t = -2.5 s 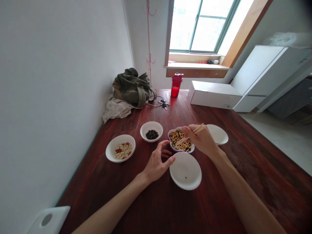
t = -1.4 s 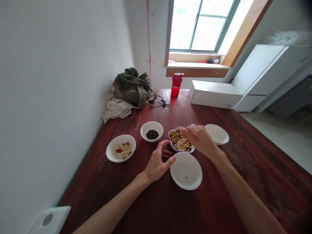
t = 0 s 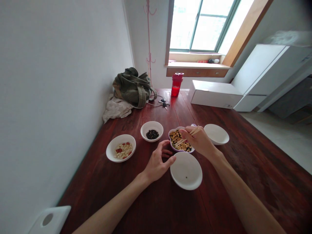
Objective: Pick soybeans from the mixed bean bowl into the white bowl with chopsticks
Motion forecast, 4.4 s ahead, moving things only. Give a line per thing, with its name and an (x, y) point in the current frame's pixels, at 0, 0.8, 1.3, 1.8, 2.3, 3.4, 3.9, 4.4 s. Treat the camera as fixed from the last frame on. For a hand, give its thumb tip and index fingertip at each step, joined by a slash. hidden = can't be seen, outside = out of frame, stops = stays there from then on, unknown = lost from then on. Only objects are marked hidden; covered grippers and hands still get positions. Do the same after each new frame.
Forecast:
pair of wooden chopsticks: (189, 136) (190, 136) (193, 133) (194, 133) (199, 129) (200, 130) (206, 131) (208, 131)
left hand: (176, 157)/(171, 142) (176, 158)/(171, 142) (175, 157)/(171, 142) (176, 160)/(175, 154) (177, 160)/(178, 156) (177, 161)/(178, 157) (177, 158)/(176, 158) (177, 158)/(176, 159)
right hand: (180, 130)/(184, 141) (182, 130)/(184, 140) (187, 125)/(188, 135) (188, 124)/(189, 135) (195, 120)/(193, 130) (197, 118)/(194, 132) (204, 116)/(205, 134) (205, 117)/(206, 136)

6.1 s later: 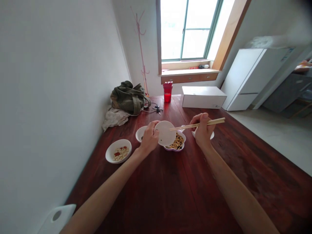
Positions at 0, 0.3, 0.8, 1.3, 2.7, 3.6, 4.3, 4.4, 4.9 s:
pair of wooden chopsticks: (198, 125) (190, 128) (193, 130) (204, 122) (213, 118) (254, 123) (227, 141) (214, 146) (205, 152)
white bowl: (165, 133) (170, 129) (171, 125) (160, 117) (165, 122) stops
white bowl of black beans: (142, 135) (142, 135) (142, 135) (142, 135) (142, 135) (142, 135) (147, 147) (148, 157) (163, 177)
left hand: (156, 130)/(160, 123) (163, 128)/(169, 120) (163, 122)/(167, 113) (156, 116)/(156, 113) (162, 118)/(160, 116) (145, 126)/(144, 119) (155, 159)/(148, 137) (157, 170)/(150, 144) (154, 159)/(159, 155)
right hand: (205, 113)/(192, 124) (182, 124)/(182, 132) (187, 123)/(184, 131) (204, 112)/(196, 123) (213, 106)/(207, 119) (292, 113)/(250, 124) (245, 135)/(220, 143) (223, 138)/(210, 143) (215, 147)/(206, 153)

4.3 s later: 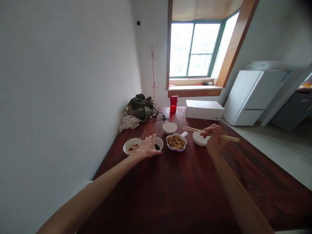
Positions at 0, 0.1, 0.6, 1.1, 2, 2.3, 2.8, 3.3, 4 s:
pair of wooden chopsticks: (210, 134) (205, 140) (200, 146) (194, 141) (195, 143) (204, 138) (208, 143) (208, 176) (196, 152)
white bowl of black beans: (156, 144) (157, 151) (167, 166) (167, 164) (167, 164) (167, 164) (159, 152) (158, 137) (156, 135)
white bowl: (201, 138) (201, 138) (201, 138) (201, 138) (201, 138) (201, 138) (202, 140) (195, 166) (177, 162)
left hand: (162, 153)/(157, 137) (163, 161)/(159, 142) (162, 150)/(165, 150) (163, 139)/(163, 136) (166, 151)/(168, 148) (165, 156)/(171, 151) (155, 145)/(157, 141) (152, 138)/(151, 133) (160, 146)/(161, 145)
right hand: (218, 129)/(207, 136) (209, 134)/(203, 139) (206, 142)/(201, 148) (198, 137)/(193, 141) (201, 141)/(192, 141) (203, 139)/(200, 140) (206, 141)/(204, 145) (205, 176)/(202, 182) (197, 152)/(188, 153)

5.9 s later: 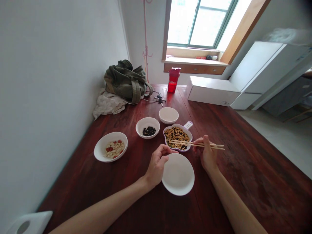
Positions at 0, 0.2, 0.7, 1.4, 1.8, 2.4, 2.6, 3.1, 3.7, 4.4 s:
left hand: (169, 158)/(170, 155) (169, 159)/(172, 154) (170, 158)/(175, 154) (171, 160)/(179, 156) (172, 160)/(181, 159) (170, 157)/(178, 155) stops

